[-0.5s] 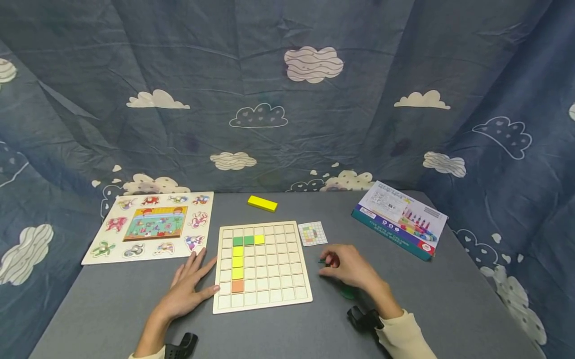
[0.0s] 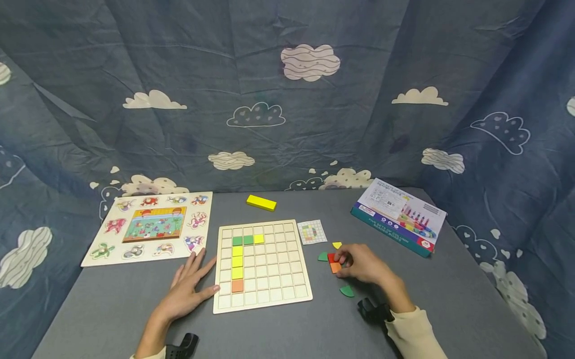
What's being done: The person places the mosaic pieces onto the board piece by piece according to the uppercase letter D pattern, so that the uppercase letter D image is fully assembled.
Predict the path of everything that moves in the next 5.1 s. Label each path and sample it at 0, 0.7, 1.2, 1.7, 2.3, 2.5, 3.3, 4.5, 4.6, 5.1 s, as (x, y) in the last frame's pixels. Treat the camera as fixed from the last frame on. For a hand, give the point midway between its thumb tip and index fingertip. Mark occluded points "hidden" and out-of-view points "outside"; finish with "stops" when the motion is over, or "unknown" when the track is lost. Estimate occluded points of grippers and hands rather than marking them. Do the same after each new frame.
orange square tile: (336, 267) (336, 268) (336, 267) (328, 267) (303, 266) (295, 265) (262, 275) (250, 285) stops
right hand: (344, 267) (347, 269) (348, 268) (340, 267) (314, 267) (306, 267) (275, 274) (263, 280) (263, 280) (268, 277)

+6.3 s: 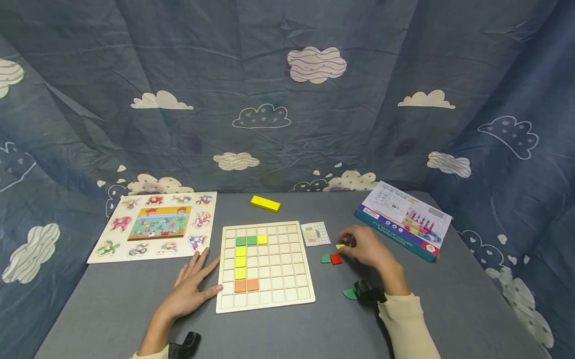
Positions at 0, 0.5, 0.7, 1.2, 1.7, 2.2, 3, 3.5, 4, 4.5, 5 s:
yellow quarter-circle tile: (341, 246) (342, 247) (342, 247) (341, 247) (342, 244) (341, 241) (345, 245) (346, 243) (335, 240) (314, 248) (294, 262)
right hand: (346, 244) (349, 248) (349, 248) (349, 248) (349, 244) (350, 239) (352, 242) (350, 243) (340, 238) (319, 250) (300, 260)

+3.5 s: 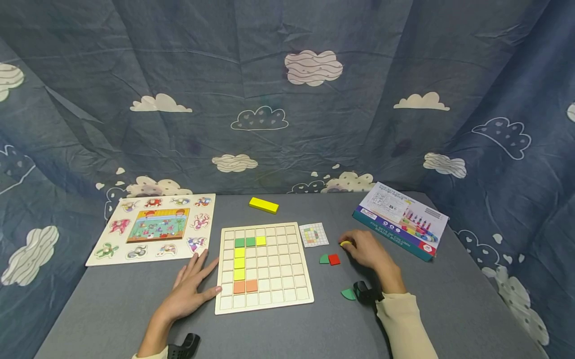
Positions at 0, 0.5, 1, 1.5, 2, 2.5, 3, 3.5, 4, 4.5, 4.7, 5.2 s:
yellow quarter-circle tile: (344, 243) (333, 241) (312, 248) (293, 263) (280, 268) (268, 274) (264, 277) (263, 280) stops
right hand: (348, 243) (338, 239) (318, 250) (299, 260) (288, 265) (275, 271) (271, 276) (270, 279) (271, 282) (272, 282) (273, 282) (293, 279)

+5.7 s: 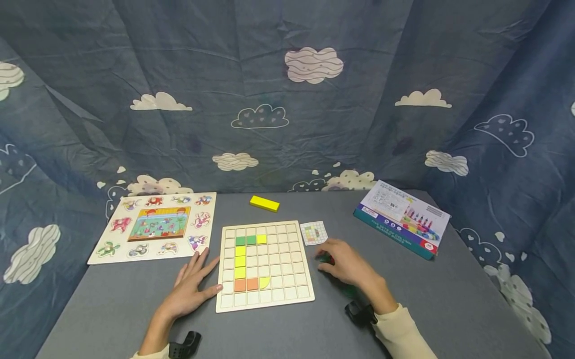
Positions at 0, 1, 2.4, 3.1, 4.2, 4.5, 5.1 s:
green quarter-circle tile: (324, 259) (326, 258) (321, 252) (309, 258) (280, 264) (277, 266) (275, 267)
right hand: (324, 261) (333, 257) (324, 256) (315, 256) (286, 261) (283, 261) (281, 263)

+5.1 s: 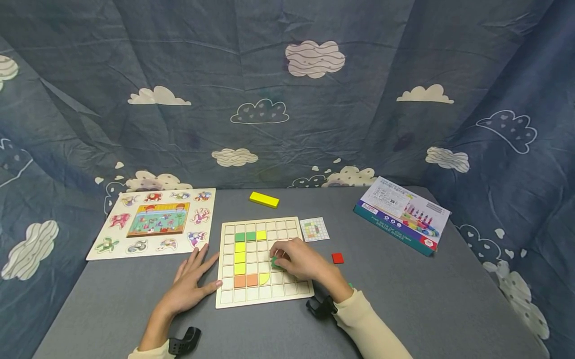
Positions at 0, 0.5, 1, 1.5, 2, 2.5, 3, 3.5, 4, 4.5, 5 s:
right hand: (281, 260) (281, 261) (281, 259) (282, 260) (282, 263) (280, 264) (280, 264) (289, 259) (316, 254) (337, 255) (343, 259)

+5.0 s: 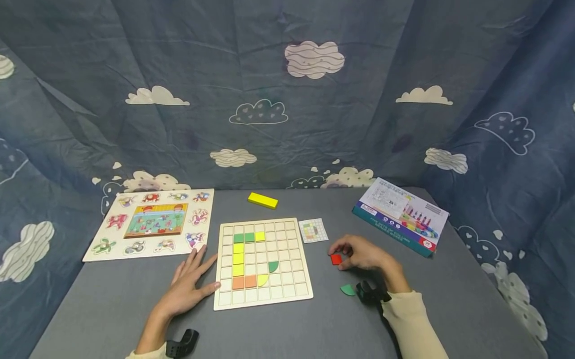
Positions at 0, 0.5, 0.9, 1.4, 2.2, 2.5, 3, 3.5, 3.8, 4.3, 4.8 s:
red square tile: (336, 259) (336, 260) (335, 260) (334, 259) (324, 257) (322, 257) (306, 253) (287, 251) (278, 254) (274, 256) (273, 256)
right hand: (342, 260) (342, 260) (341, 260) (340, 259) (330, 258) (327, 258) (311, 254) (291, 251) (284, 253) stops

